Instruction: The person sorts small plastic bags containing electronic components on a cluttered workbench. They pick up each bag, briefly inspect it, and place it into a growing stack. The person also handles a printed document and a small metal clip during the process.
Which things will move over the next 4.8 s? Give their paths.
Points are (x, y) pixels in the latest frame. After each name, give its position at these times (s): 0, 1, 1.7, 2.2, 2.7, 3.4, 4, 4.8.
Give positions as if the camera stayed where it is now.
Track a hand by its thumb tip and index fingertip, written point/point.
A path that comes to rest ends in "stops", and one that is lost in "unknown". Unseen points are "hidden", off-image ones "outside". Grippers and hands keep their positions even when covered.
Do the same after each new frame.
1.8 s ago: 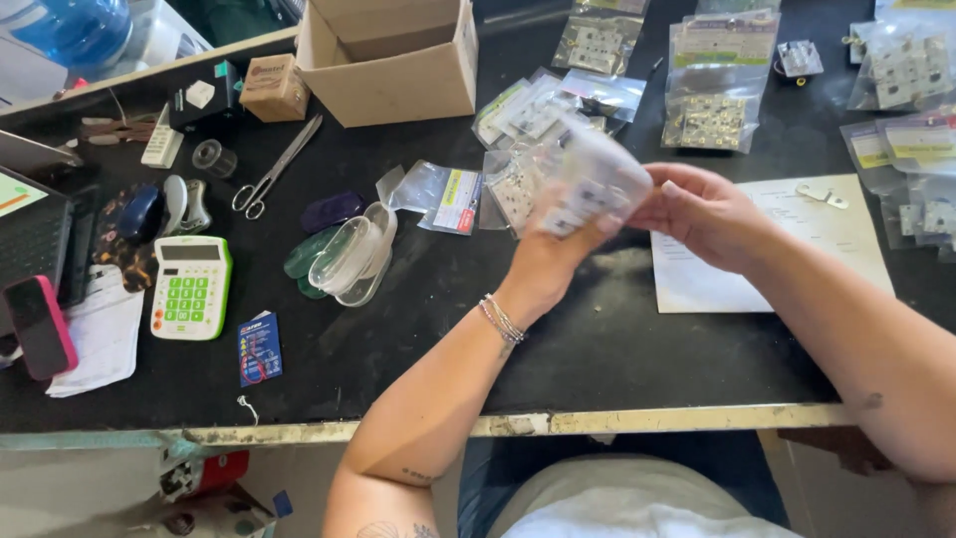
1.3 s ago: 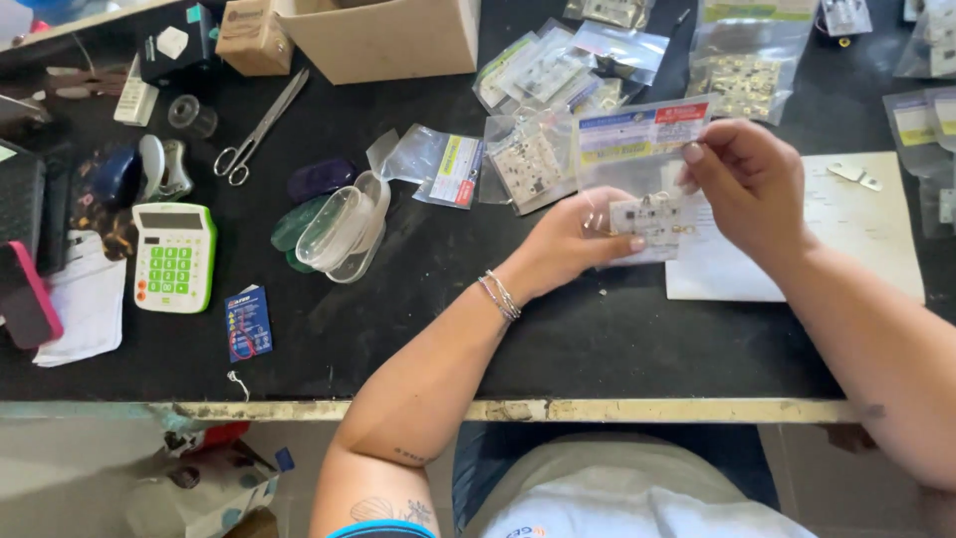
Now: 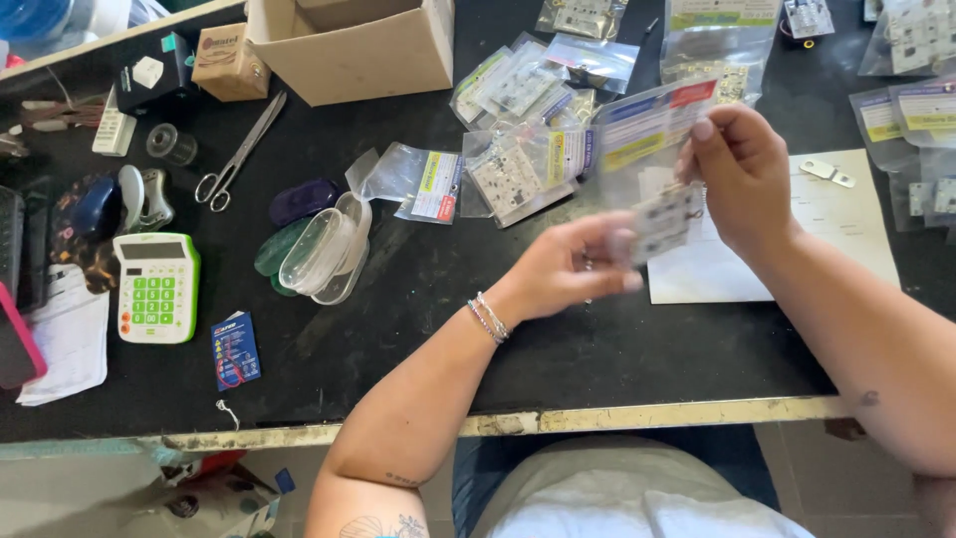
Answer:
red-labeled bag with white circuit board: (651, 167) (652, 199) (950, 47) hidden hidden (902, 63) stops
clear bag with green-backed circuit board: (520, 169) (520, 169) (520, 169) (520, 169) (520, 169) (559, 189) (605, 197) (658, 160)
left hand: (634, 287)/(645, 221) (622, 254)/(626, 232) (624, 256)/(636, 239) (613, 245)/(621, 233) (536, 217)/(498, 149) (557, 212)/(554, 141) (558, 207)/(577, 204) (558, 191)/(562, 180)
right hand: (698, 123)/(695, 139) (653, 165)/(644, 155) outside unknown

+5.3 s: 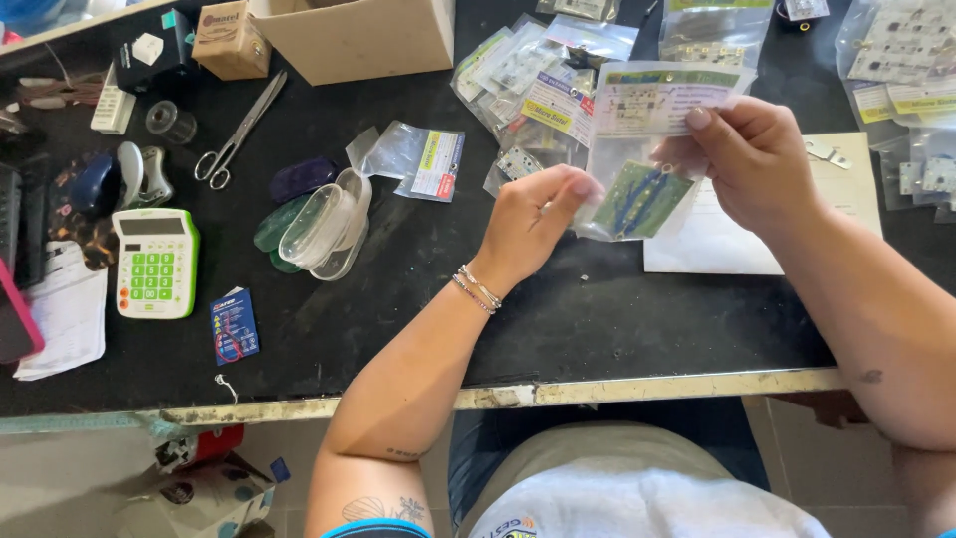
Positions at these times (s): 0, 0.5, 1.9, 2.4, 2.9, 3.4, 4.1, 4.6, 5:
clear bag with green-backed circuit board: (657, 152) (627, 164) (719, 48) stops
red-labeled bag with small circuit board: (544, 127) (544, 127) (544, 127) (563, 144) (612, 121) (665, 121) (793, 55) outside outside
left hand: (585, 184)/(600, 199) (602, 200)/(614, 207) (544, 199)/(495, 123) (545, 157)/(541, 140) (587, 183)/(589, 148) (596, 188)/(597, 158) (613, 217)/(618, 182) (584, 194)/(591, 175) (528, 157)/(523, 117)
right hand: (694, 120)/(670, 115) (696, 151)/(630, 142) (778, 40)/(779, 43) (689, 97)/(685, 87) (652, 153)/(646, 140) (659, 141)/(675, 130) (763, 63)/(754, 63) outside unknown

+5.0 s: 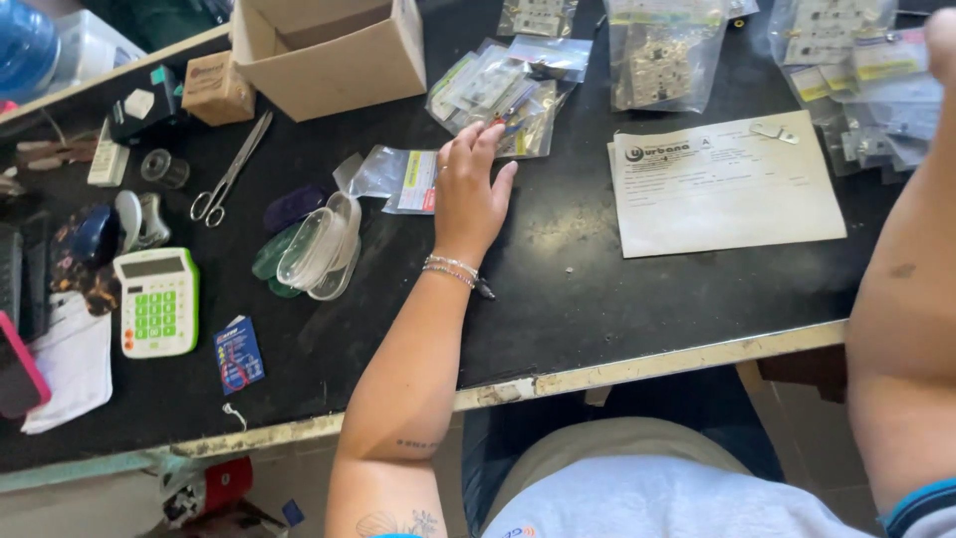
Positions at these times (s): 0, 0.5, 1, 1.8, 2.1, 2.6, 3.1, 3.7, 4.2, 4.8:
clear bag with bright green circuit board: (481, 82) (481, 82) (486, 87) (544, 152) (557, 160) (547, 172) (586, 166) (660, 66) (687, 66) (690, 69)
red-labeled bag with small components: hidden hidden hidden (555, 217) (555, 217) (555, 217) (555, 217) (555, 217) (535, 195) (557, 175)
left hand: (510, 164)/(502, 126) (508, 155)/(483, 115) (494, 107)/(469, 83) (514, 139)/(528, 123) (531, 154)/(555, 132) (496, 140)/(528, 116) (570, 186)/(581, 150) (540, 183)/(543, 141) (530, 205)/(500, 168) (525, 161)/(521, 154)

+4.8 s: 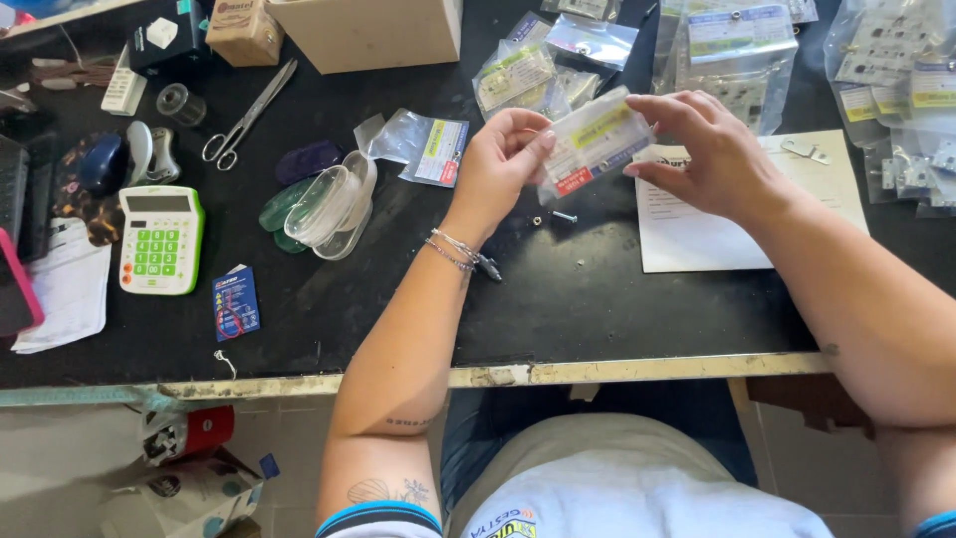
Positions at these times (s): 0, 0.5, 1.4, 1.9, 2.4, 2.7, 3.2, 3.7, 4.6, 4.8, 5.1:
red-labeled bag with small components: (595, 143) (649, 132) (733, 149) hidden hidden hidden hidden hidden hidden hidden hidden
clear bag with dark green circuit board: (517, 87) (517, 87) (517, 87) (517, 87) (517, 87) (522, 102) (553, 121) (676, 154) (750, 57) (744, 71) (742, 69)
left hand: (551, 137)/(548, 130) (597, 161)/(608, 145) (632, 218)/(646, 163) (637, 211)/(641, 175) (542, 138)/(529, 103) (526, 140)/(477, 88) (528, 141)/(512, 99) (603, 176)/(603, 131) (545, 138)/(541, 126) (534, 138)/(520, 109) (553, 155)/(512, 97)
right hand: (632, 171)/(633, 104) (683, 114)/(692, 138) (735, 101)/(741, 82) unknown

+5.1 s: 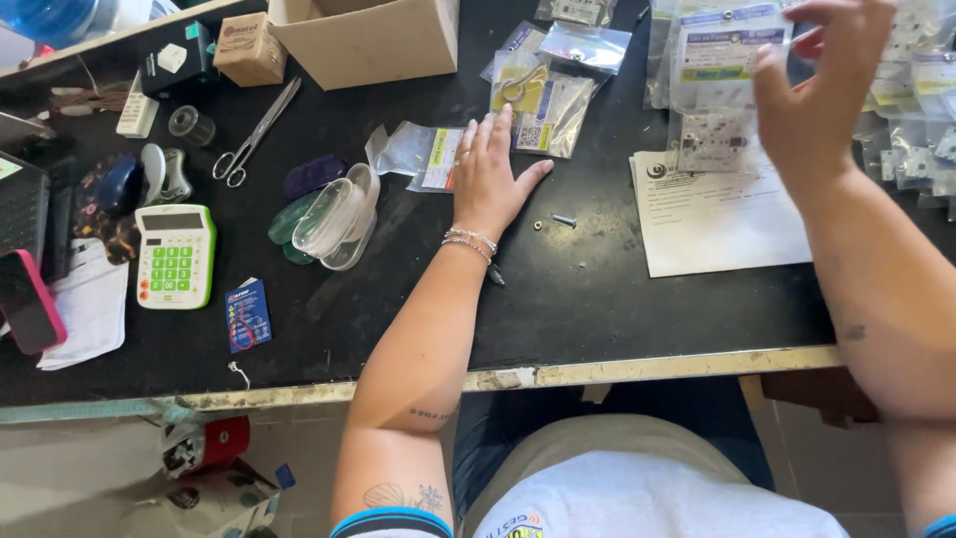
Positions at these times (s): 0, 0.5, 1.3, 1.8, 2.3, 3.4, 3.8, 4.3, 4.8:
red-labeled bag with white circuit board: hidden hidden (455, 70) (602, 145) (593, 208) (581, 202) (594, 220) (590, 200) (616, 164)
bag with yellow board and metal loop: (529, 99) (529, 99) (476, 72) (594, 84) (586, 119) (644, 150) hidden hidden hidden
left hand: (550, 164)/(507, 109) (544, 124)/(495, 90) (447, 96)/(440, 92) (624, 180)/(590, 132) (589, 191)/(588, 164) (566, 171)/(598, 154) (546, 161)/(595, 148) (568, 162)/(597, 132) (538, 128)/(583, 125)
right hand: (773, 50)/(786, 22) (688, 98)/(691, 93) (651, 135)/(649, 125) (682, 122)/(646, 120) (646, 181)/(640, 166) (683, 185)/(686, 185) (665, 172)/(659, 215) (628, 193)/(630, 160) (655, 151)/(660, 144)

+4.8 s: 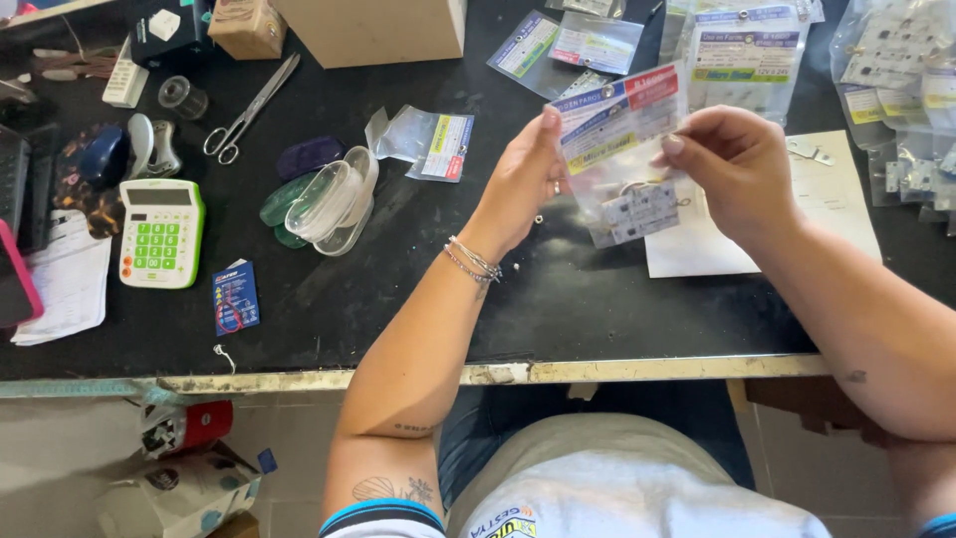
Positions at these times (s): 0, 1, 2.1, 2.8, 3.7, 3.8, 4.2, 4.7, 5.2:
red-labeled bag with white circuit board: (624, 157) (622, 161) (607, 193) (588, 179) (571, 252) (556, 222) (574, 224) (630, 208) (630, 208)
bag with yellow board and metal loop: hidden hidden (622, 186) (672, 177) (687, 178) (743, 130) (711, 135) (664, 163) (669, 167)
left hand: (549, 114)/(593, 115) (591, 139)/(601, 140) (611, 167)/(602, 190) (583, 142)/(562, 104) (590, 198)/(578, 201) (575, 174)/(565, 185) (594, 168)/(543, 185) (608, 174)/(616, 120) (619, 170)/(620, 172)
right hand: (665, 146)/(670, 139) (672, 139)/(670, 143) (603, 232)/(609, 165) (672, 179)/(654, 153) (676, 157)/(673, 140) (720, 116)/(730, 98) (709, 114)/(698, 96) (675, 138)/(655, 133) (672, 148)/(653, 141)

